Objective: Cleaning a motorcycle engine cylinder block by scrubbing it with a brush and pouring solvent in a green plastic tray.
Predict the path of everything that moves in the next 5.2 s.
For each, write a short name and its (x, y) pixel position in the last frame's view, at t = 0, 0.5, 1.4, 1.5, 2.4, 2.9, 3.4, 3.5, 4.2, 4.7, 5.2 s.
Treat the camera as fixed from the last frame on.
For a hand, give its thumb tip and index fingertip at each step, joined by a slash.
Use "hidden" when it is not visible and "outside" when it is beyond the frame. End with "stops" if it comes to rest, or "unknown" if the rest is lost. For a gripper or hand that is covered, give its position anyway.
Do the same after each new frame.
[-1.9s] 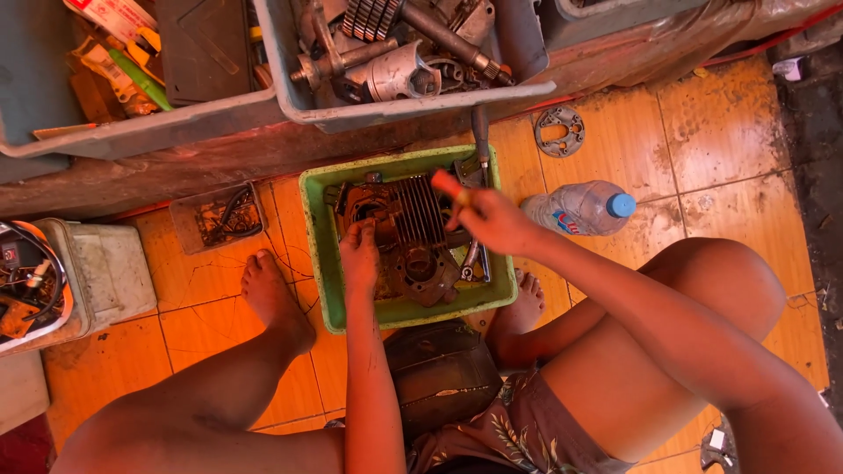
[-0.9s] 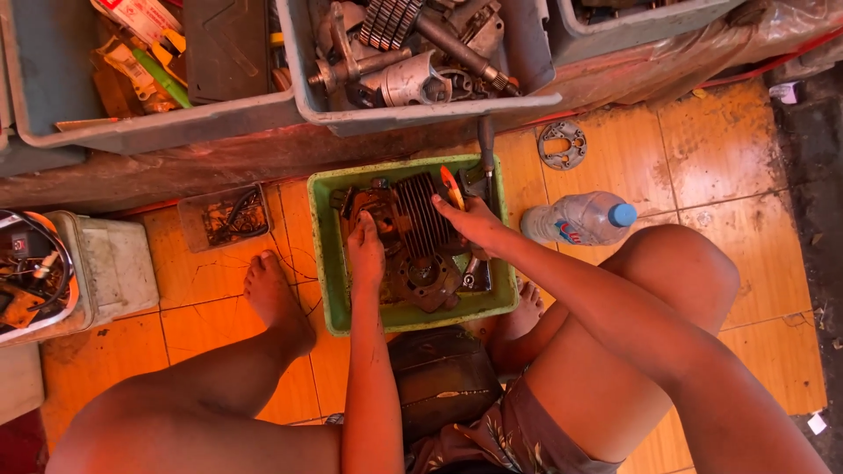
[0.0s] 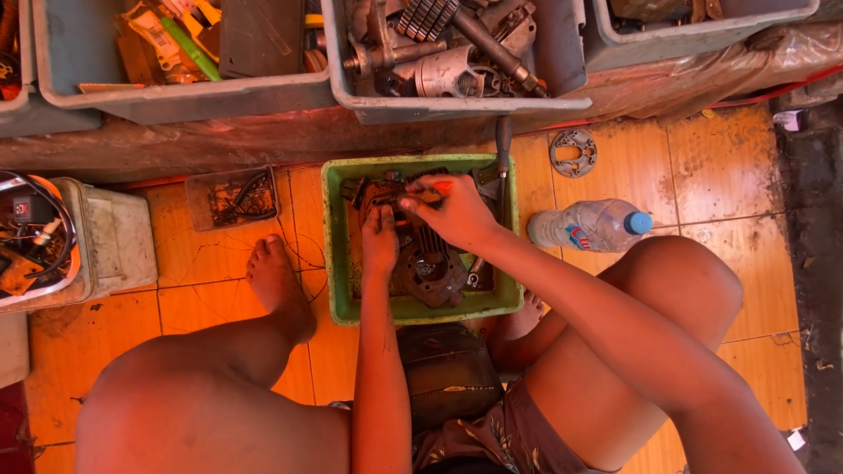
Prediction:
orange-handled brush: (424, 191) (417, 191) (418, 201) (415, 180) (405, 202) (414, 202) (413, 208) (410, 186) (400, 194) (399, 170) (391, 178)
left hand: (390, 199)/(377, 204) (384, 209)/(398, 211) (387, 207)/(396, 210) (386, 202)/(379, 205) (388, 199)/(377, 205) (387, 200)/(378, 203) (385, 206)/(384, 206) (380, 205)/(378, 205) (368, 203)/(373, 210) (357, 206)/(372, 208) (357, 207)/(363, 206)
right hand: (406, 192)/(406, 190) (412, 201)/(416, 201) (413, 209)/(420, 213) (404, 180)/(409, 176) (398, 210)/(407, 216) (402, 211)/(405, 215) (399, 209)/(408, 220) (396, 188)/(404, 198) (387, 198)/(401, 211) (392, 165)/(397, 175) (380, 173)/(389, 175)

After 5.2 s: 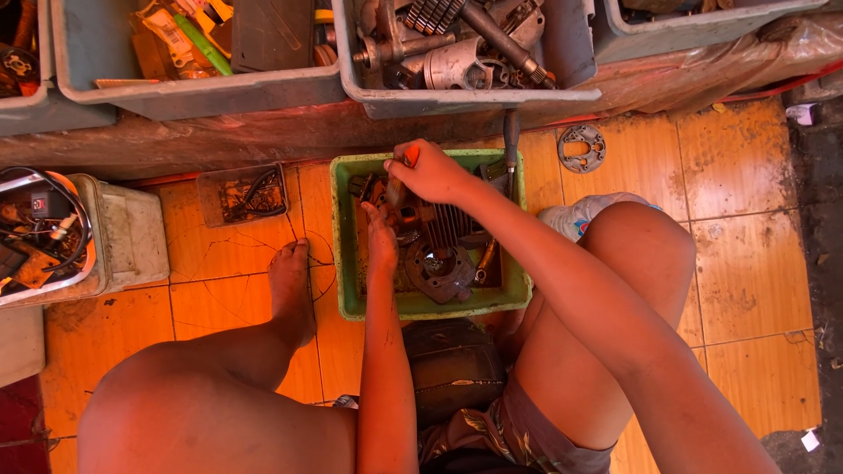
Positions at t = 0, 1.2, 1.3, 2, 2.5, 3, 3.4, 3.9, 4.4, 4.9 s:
orange-handled brush: (402, 171) (429, 256) (423, 268) (429, 255) (416, 263) (423, 257) (423, 257) (424, 257) (427, 251) (431, 253)
finned engine cylinder block: (429, 219) (435, 204) stops
left hand: (368, 201)/(374, 200) (358, 202)/(392, 200) (357, 203)/(400, 203) (359, 199)/(385, 198) (372, 196)/(391, 199) (371, 200)/(382, 200) (373, 198)/(389, 200) (373, 197)/(388, 199) (372, 197)/(391, 199) (379, 196)/(385, 204)
right hand: (391, 166)/(399, 169) (421, 260)/(421, 258) (414, 277)/(419, 264) (424, 263)/(425, 259) (410, 266)/(412, 260) (415, 266)/(420, 254) (415, 261)/(417, 256) (416, 259)/(420, 251) stops

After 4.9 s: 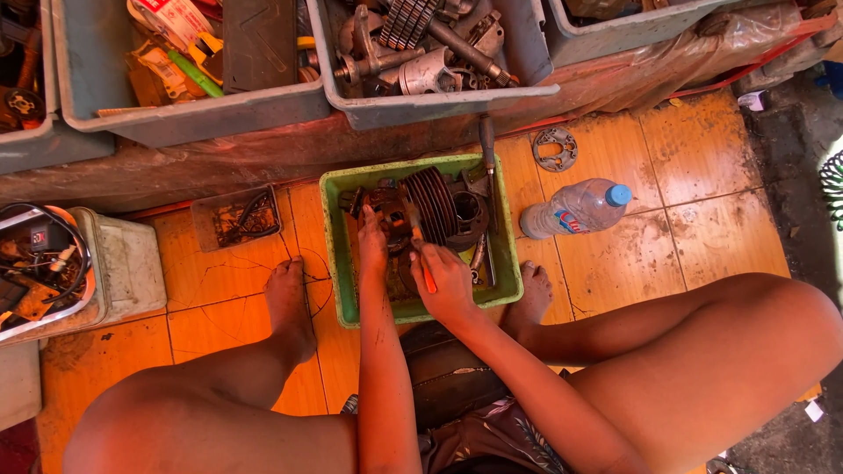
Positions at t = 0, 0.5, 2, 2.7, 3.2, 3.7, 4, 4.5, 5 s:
orange-handled brush: (420, 250) (427, 274) (469, 148) (456, 176) (454, 174) (458, 177) (453, 189) (444, 202) (440, 209)
left hand: (367, 205)/(373, 215) (375, 213)/(379, 224) (382, 212)/(372, 225) (383, 208)/(376, 215) (384, 205)/(374, 213) (385, 205)/(374, 213) (383, 207)/(376, 213) (380, 213)/(375, 216) (374, 219)/(378, 221)
right hand: (409, 252)/(412, 246) (412, 264)/(406, 268) (461, 139)/(460, 135) (444, 172)/(444, 171) (433, 174)/(436, 180) (445, 176)/(441, 164) (444, 197)/(441, 189) (440, 209)/(436, 210) (438, 222)/(440, 224)

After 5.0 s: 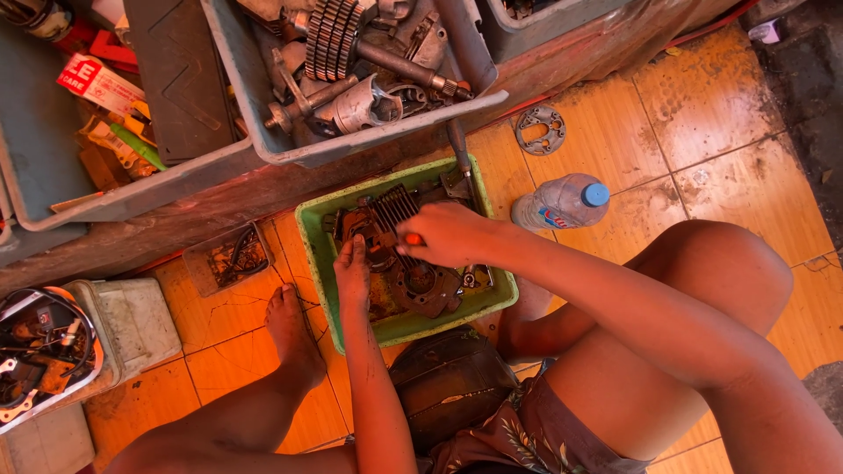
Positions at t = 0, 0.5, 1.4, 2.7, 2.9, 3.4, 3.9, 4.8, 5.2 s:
orange-handled brush: (404, 240) (400, 228) (435, 193) (431, 202) (439, 208) (433, 197) (438, 206) (423, 225) (387, 245)
left hand: (357, 240)/(364, 239) (358, 235)/(361, 233) (358, 227)/(350, 232) (350, 230)/(366, 238) (359, 230)/(371, 231) (360, 227)/(352, 228) (361, 245)/(345, 228) (360, 231)/(355, 229) (361, 229)/(371, 240)
right hand: (403, 256)/(409, 253) (402, 245)/(404, 231) (421, 194)/(431, 218) (404, 203)/(435, 219) (412, 206)/(439, 225) (413, 194)/(434, 204) (413, 209)/(438, 214) (424, 232)/(449, 243) (364, 252)/(382, 264)

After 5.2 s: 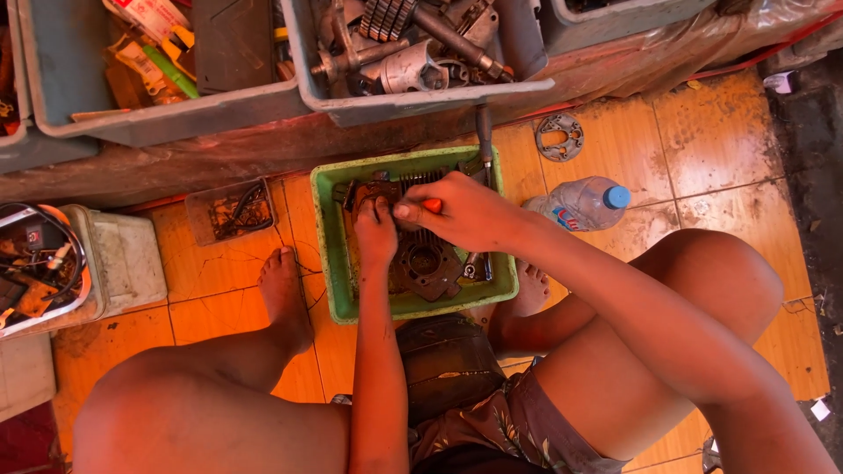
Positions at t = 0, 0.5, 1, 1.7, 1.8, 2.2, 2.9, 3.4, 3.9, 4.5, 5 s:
orange-handled brush: (421, 207) (347, 209) (385, 189) (415, 222) (417, 219) (415, 229) (426, 220) (425, 213) (450, 253) (454, 283) (461, 253)
left hand: (379, 199)/(386, 213) (388, 208)/(388, 209) (390, 205)/(373, 202) stops
right hand: (400, 209)/(411, 227) (339, 239)/(341, 228) (390, 215)/(377, 201) (413, 242)/(414, 229) (416, 235)/(415, 222) (414, 237)/(423, 238) (433, 236)/(433, 229) (430, 218)/(425, 206) (452, 264)/(443, 250) (461, 293)/(448, 279) (454, 265)/(440, 254)

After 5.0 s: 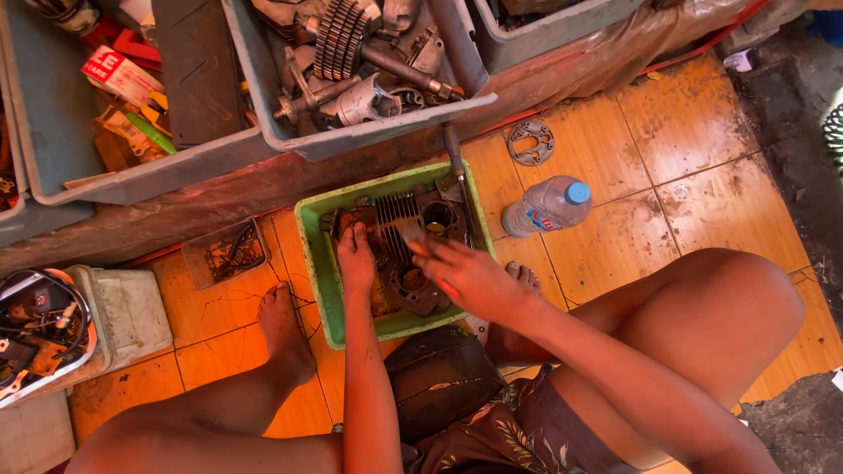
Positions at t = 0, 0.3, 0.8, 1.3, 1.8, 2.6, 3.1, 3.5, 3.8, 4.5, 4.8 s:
orange-handled brush: (432, 265) (450, 233) (462, 218) (466, 199) (463, 207) (460, 203) (467, 206) (463, 208) (463, 200) (467, 208) (466, 211)
left hand: (358, 217)/(348, 225) (358, 221)/(348, 228) (361, 218)/(348, 225) (364, 214)/(349, 222) (360, 220)/(347, 227) (359, 221)/(346, 225) (360, 223)/(349, 227) (358, 227)/(352, 230) (351, 230)/(359, 233) (340, 323)/(304, 280) (333, 299)/(314, 283)
right hand: (426, 276)/(413, 268) (452, 238)/(446, 235) (460, 217)/(450, 214) (468, 194)/(459, 192) (456, 201)/(447, 201) (447, 202)/(442, 201) (456, 205)/(449, 206) (451, 209)/(447, 208) (455, 202)/(451, 200) (458, 208)/(455, 209) (460, 206)/(457, 207)

